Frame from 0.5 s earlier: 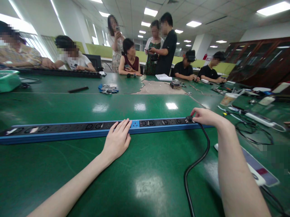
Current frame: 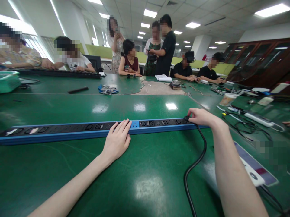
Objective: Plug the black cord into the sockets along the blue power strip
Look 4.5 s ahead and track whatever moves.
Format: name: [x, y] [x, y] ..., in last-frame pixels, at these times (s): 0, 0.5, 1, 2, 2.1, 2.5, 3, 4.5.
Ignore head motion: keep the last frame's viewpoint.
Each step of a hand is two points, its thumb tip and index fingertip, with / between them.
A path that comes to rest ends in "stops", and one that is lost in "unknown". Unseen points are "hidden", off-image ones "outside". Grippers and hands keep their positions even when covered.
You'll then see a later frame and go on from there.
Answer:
black power cord with plug: [200, 159] [199, 160] [199, 161] [198, 162] [198, 162] [202, 156] [214, 159] [208, 171]
right hand: [190, 119]/[189, 117] [184, 120]/[189, 119] [184, 119]/[190, 122] [184, 119]/[190, 122] [184, 119]/[190, 122] [196, 107]/[197, 111] [208, 112]/[214, 116] [202, 118]/[208, 119]

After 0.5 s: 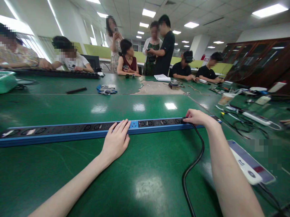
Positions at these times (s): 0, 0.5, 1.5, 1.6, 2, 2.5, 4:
black power cord with plug: [198, 159] [198, 161] [197, 161] [197, 161] [201, 155] [212, 158] [207, 170]
right hand: [183, 120]/[188, 119] [183, 118]/[189, 121] [183, 119]/[189, 122] [183, 119]/[189, 122] [195, 106]/[196, 111] [207, 112]/[213, 115] [201, 118]/[207, 118]

